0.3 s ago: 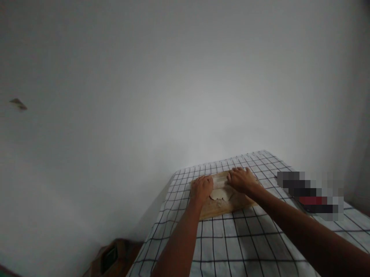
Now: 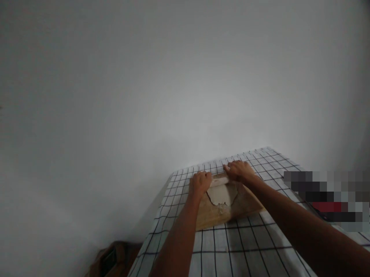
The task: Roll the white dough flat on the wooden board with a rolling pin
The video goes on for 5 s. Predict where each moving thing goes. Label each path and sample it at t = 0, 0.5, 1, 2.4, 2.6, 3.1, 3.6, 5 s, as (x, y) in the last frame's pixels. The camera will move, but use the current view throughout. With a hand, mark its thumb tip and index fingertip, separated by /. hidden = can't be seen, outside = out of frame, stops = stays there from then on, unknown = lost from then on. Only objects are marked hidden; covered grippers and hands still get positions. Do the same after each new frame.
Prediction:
wooden rolling pin: (219, 182) (219, 177) (219, 177) (220, 204) (220, 203) (220, 202) (220, 201) (222, 189)
right hand: (224, 166)/(230, 170) (227, 160)/(230, 163) (229, 164)/(230, 165) (236, 193)/(235, 189) (235, 200)/(238, 187) (233, 200)/(237, 188) (233, 197)/(237, 190) (232, 180)/(234, 176)

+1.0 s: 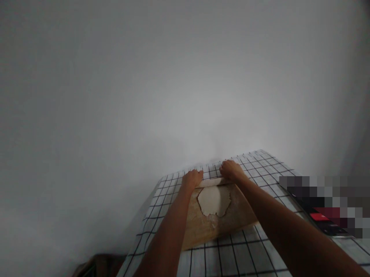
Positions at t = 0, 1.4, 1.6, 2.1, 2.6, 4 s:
wooden rolling pin: (212, 182) (212, 215) (212, 214) (213, 214) (213, 211) (215, 197)
right hand: (223, 168)/(224, 169) (231, 203)/(230, 197) (229, 212)/(232, 196) (227, 211)/(231, 196) (227, 208)/(231, 199) (226, 187)/(228, 183)

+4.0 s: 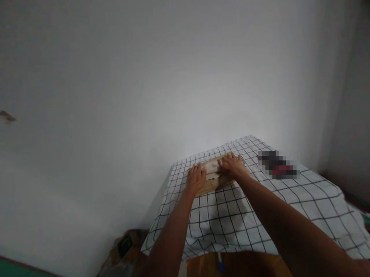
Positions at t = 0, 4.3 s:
wooden rolling pin: (213, 169) (215, 184)
left hand: (205, 170)/(202, 165) (212, 194)/(201, 178)
right hand: (219, 161)/(222, 160) (224, 179)/(225, 168)

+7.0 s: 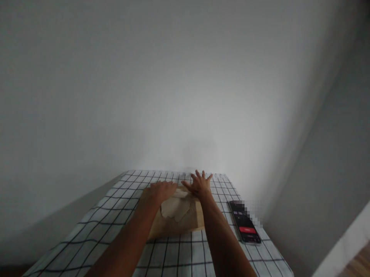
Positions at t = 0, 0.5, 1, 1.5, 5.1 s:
wooden rolling pin: (182, 194) (179, 204) (175, 215) (173, 227) (183, 192)
right hand: (183, 181)/(191, 175) (182, 200)/(190, 191) (181, 218)/(188, 202) (181, 233)/(191, 210) (195, 189)/(192, 189)

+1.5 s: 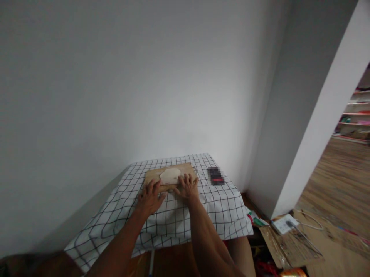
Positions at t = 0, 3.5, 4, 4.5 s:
wooden rolling pin: (169, 187) (175, 170) stops
right hand: (173, 187)/(179, 176) (183, 166)/(181, 167) (182, 168)/(182, 169) (182, 171)/(183, 172)

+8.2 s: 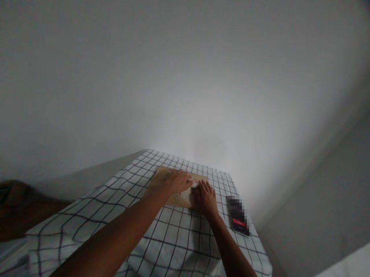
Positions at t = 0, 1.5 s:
right hand: (198, 190)/(197, 183) (248, 223)/(241, 217)

